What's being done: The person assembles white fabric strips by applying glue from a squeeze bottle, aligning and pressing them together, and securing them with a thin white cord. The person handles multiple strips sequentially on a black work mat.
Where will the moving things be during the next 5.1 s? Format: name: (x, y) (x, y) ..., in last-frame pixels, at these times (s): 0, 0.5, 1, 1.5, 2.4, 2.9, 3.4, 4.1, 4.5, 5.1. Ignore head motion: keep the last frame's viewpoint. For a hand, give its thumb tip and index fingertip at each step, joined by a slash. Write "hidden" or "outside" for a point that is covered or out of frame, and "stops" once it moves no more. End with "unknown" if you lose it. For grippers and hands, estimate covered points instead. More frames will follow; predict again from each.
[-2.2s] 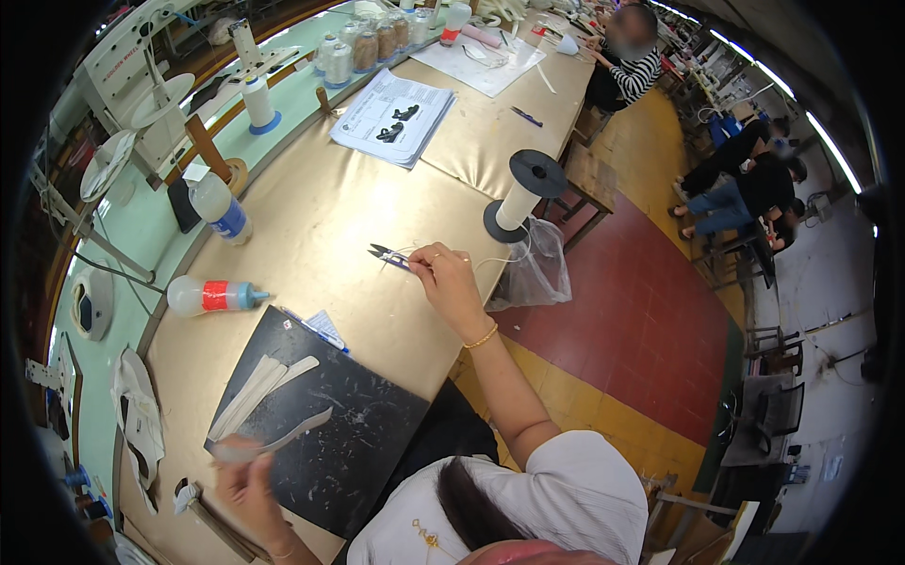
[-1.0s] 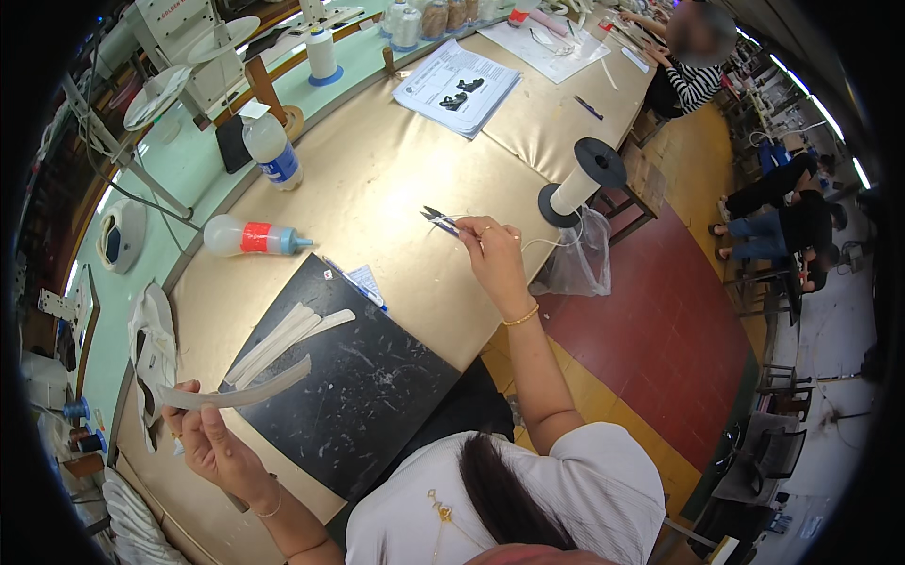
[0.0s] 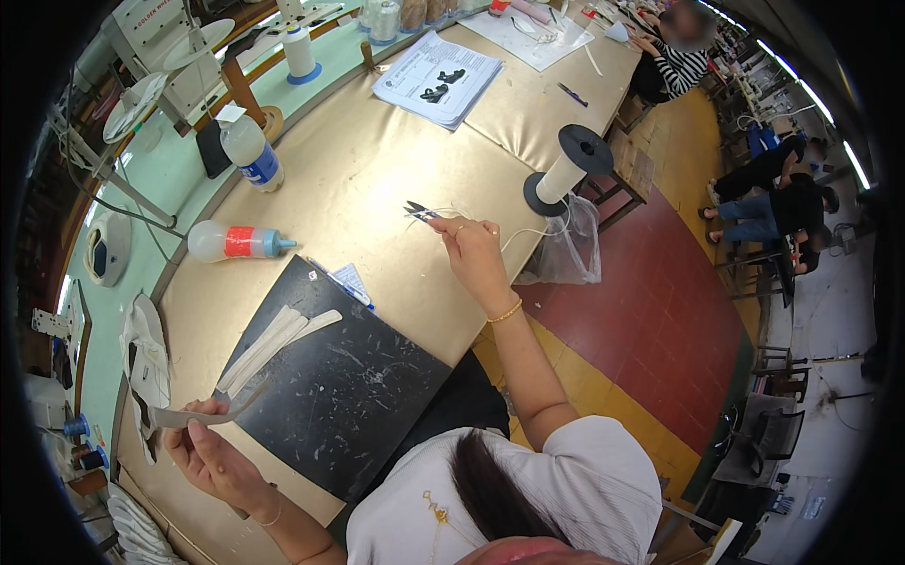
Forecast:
white fabric strip: (221, 418) (228, 439) (230, 433) (307, 391) (321, 394) (339, 394) (353, 372) (344, 376) stops
glue squeeze bottle with red label and blue nozzle: (238, 242) (238, 242) (238, 242) (238, 242) (238, 242) (238, 242) (238, 242) (236, 242) (228, 240) (397, 242)
left hand: (189, 426)/(183, 406) (194, 428)/(183, 408) (199, 423)/(194, 407) (280, 398)/(289, 400) (285, 408)/(300, 406) (309, 406)/(320, 402) (333, 410)/(337, 406) (308, 425)/(315, 436) (310, 427)/(318, 434) (307, 437)/(318, 441)
right hand: (445, 234)/(434, 225) (442, 234)/(433, 228) (444, 236)/(436, 228) (445, 230)/(438, 221) (435, 232)/(431, 223) (373, 298)/(370, 295) (352, 343)/(358, 337) (269, 260)/(268, 221) (249, 248)/(244, 213) (404, 246)/(402, 202)

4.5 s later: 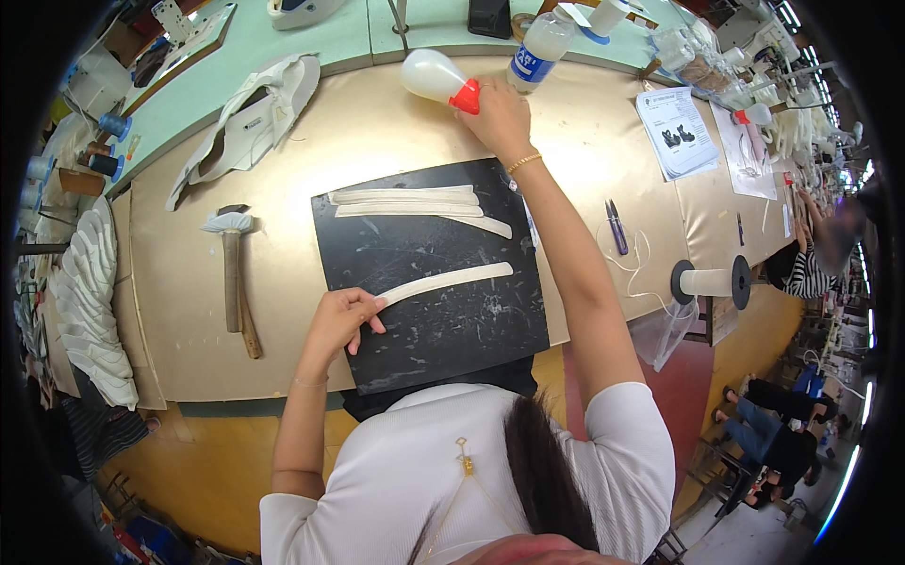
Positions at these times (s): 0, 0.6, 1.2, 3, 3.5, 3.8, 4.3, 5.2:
glue squeeze bottle with red label and blue nozzle: (452, 88) (616, 230) (602, 233) (587, 239) (582, 237) (579, 238) (572, 246) (569, 242)
left hand: (381, 297)/(380, 308) (371, 304)/(373, 314) (370, 303)/(372, 312) (372, 306)/(372, 318) (373, 304)/(372, 314) (370, 302)/(363, 310) (513, 323)/(511, 286) (516, 321)/(513, 286)
right hand: (458, 110)/(479, 82) (612, 236)/(619, 201) (634, 233)/(606, 212) (560, 240)/(591, 214) (551, 238)/(584, 213) (545, 243)/(586, 210) (523, 258)/(545, 231) (524, 252)/(549, 224)

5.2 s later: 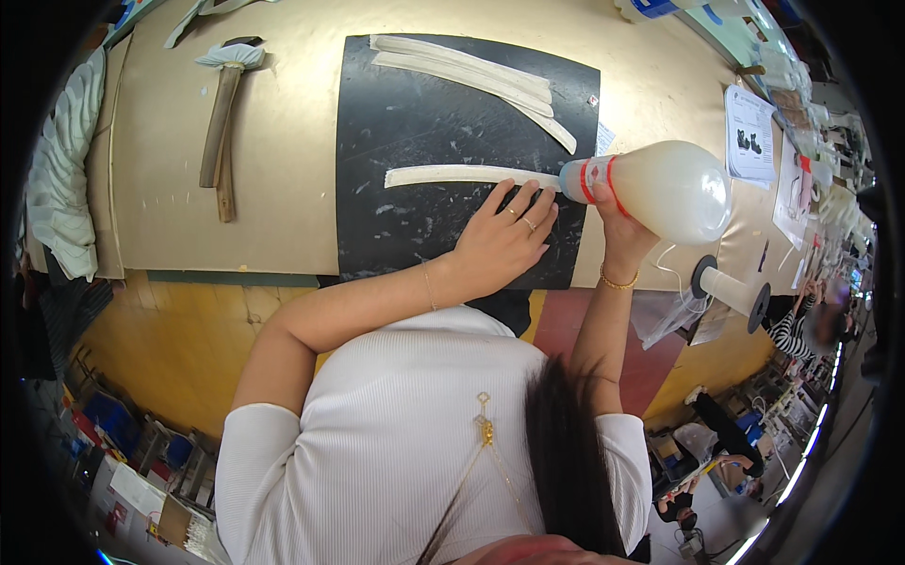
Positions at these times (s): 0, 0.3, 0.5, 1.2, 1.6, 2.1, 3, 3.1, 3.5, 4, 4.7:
glue squeeze bottle with red label and blue nozzle: (645, 186) (653, 186) (648, 186) (652, 193) (632, 182) (599, 163) (515, 132) (506, 132) (507, 111) (680, 181) (655, 179)
left hand: (541, 247)/(552, 208) (542, 247)/(553, 208) (540, 247)/(552, 211) (536, 248)/(550, 217) (476, 247)/(485, 210) (475, 247)/(482, 212) (477, 245)/(484, 211) (477, 245)/(484, 211) (469, 247)/(479, 215) (394, 237)/(403, 210) (395, 236)/(404, 209)
right hand: (582, 176)/(618, 158) (614, 173)/(649, 159) (620, 175)/(650, 159) (610, 184)/(650, 165) (592, 179)/(628, 149) (552, 169)/(588, 132) (447, 163)/(485, 108) (433, 166)/(471, 110) (523, 108)/(502, 83) (663, 172)/(674, 160) (614, 172)/(647, 157)

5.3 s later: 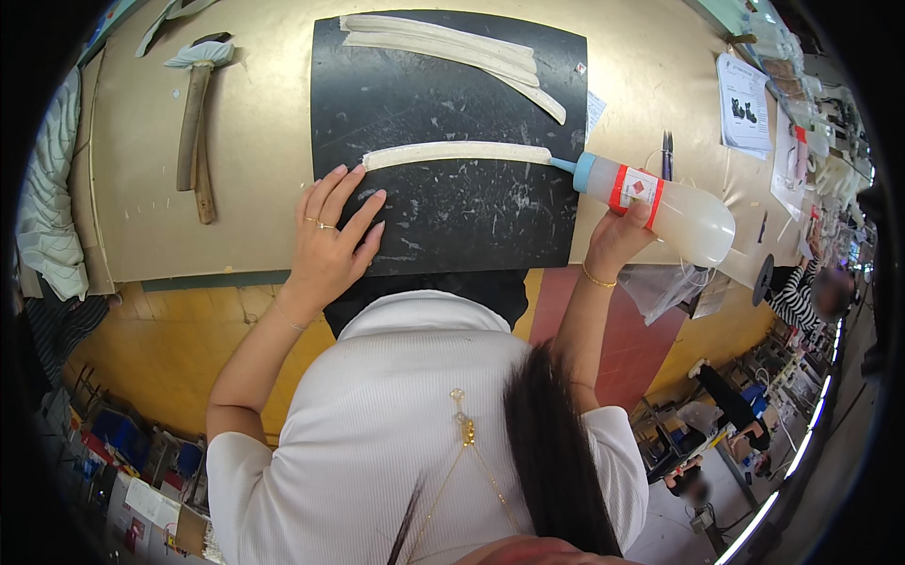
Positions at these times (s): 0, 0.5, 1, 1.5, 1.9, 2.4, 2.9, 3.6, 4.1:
white fabric strip: (458, 148) (458, 148) (458, 148) (458, 148) (458, 148) (458, 148) (458, 148) (461, 146) (482, 129)
glue squeeze bottle with red label and blue nozzle: (653, 203) (634, 196) (589, 183) (523, 169) (470, 161) (505, 104) (690, 203) (664, 205) (637, 198)
left hand: (374, 225)/(381, 195) (374, 224)/(380, 195) (378, 224)/(383, 196) (377, 224)/(378, 189) (372, 220)/(360, 181) (348, 200)/(333, 161) (371, 162)/(371, 140) (366, 159)/(360, 154) (401, 156)/(390, 149)
right hand: (644, 202)/(657, 179) (618, 197)/(640, 168) (554, 189)/(589, 146) (482, 189)/(524, 126) (430, 189)/(468, 117) (554, 114)/(526, 77) (725, 220)/(692, 176) (687, 200)/(661, 183) (621, 189)/(637, 199)

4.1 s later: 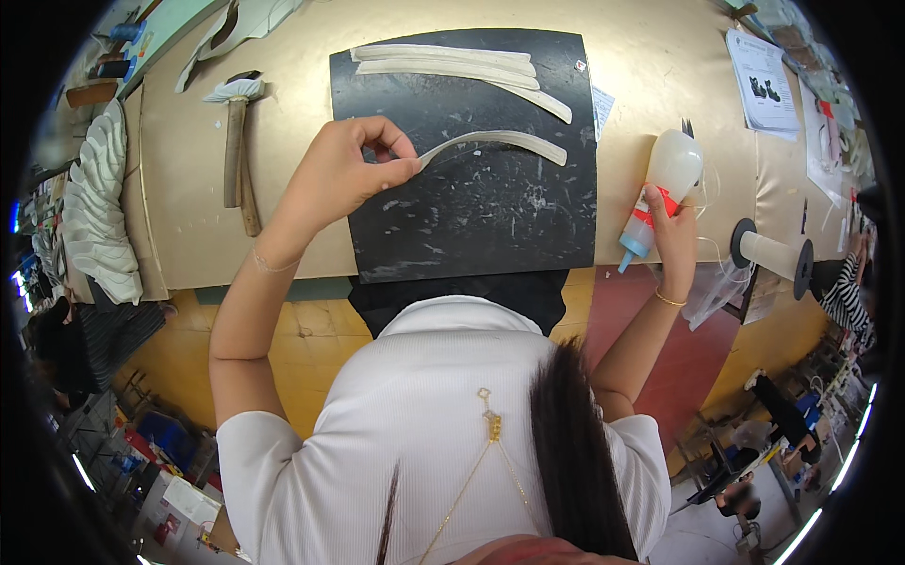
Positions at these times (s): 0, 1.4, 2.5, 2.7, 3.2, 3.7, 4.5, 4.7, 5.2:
white fabric strip: (492, 137) (488, 148) (471, 159) (462, 139) (450, 134) (435, 121) (400, 125) (399, 131) (380, 114)
left hand: (413, 168)/(403, 163) (405, 181)/(401, 164) (382, 171)/(465, 139) (368, 166)/(438, 117) (462, 171)/(444, 89) (464, 164)/(416, 74) (409, 133)/(362, 62) (382, 124)/(347, 61) (351, 98)/(316, 46)
right hand: (646, 185)/(667, 195) (517, 213)/(518, 249) (503, 184)/(550, 128) (500, 198)/(557, 110) (498, 201)/(580, 113) (496, 204)/(511, 148) (509, 213)/(519, 179) (545, 205)/(581, 166) (552, 224)/(610, 162)

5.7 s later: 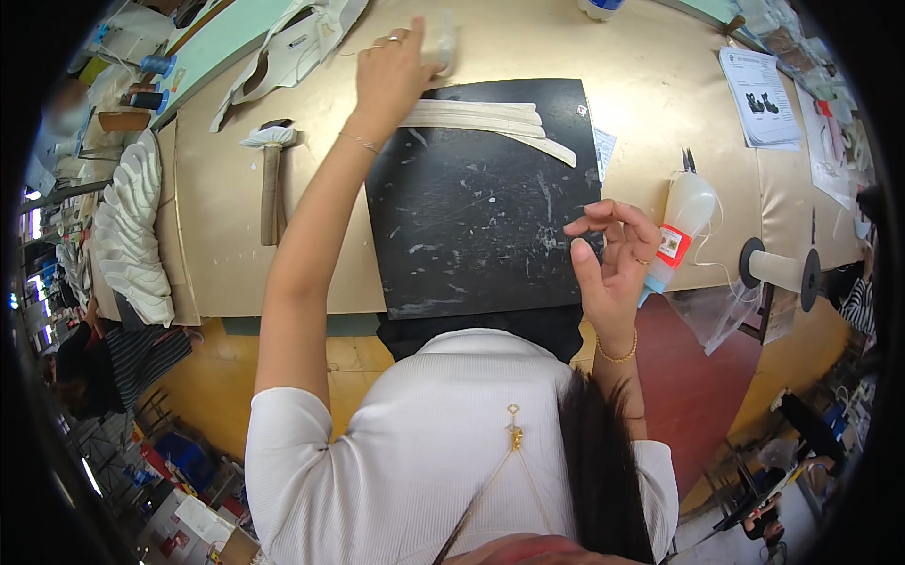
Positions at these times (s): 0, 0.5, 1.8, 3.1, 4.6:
white fabric strip: (441, 49) (473, 39) (467, 58) stops
glue squeeze bottle with red label and blue nozzle: (679, 233) (679, 233) (679, 233) (680, 240) (592, 102)
small bunch of white fabric strips: (467, 117) (467, 117) (467, 117) (467, 117) (478, 102)
left hand: (431, 58)/(417, 13) (453, 44)/(474, 14) (476, 46)/(456, 4) (369, 181)/(360, 163) (407, 102)/(415, 96)
right hand: (571, 246)/(612, 204) (588, 242)/(616, 206) (598, 227)/(622, 193) (685, 235)/(704, 229) (611, 77)/(568, 85)

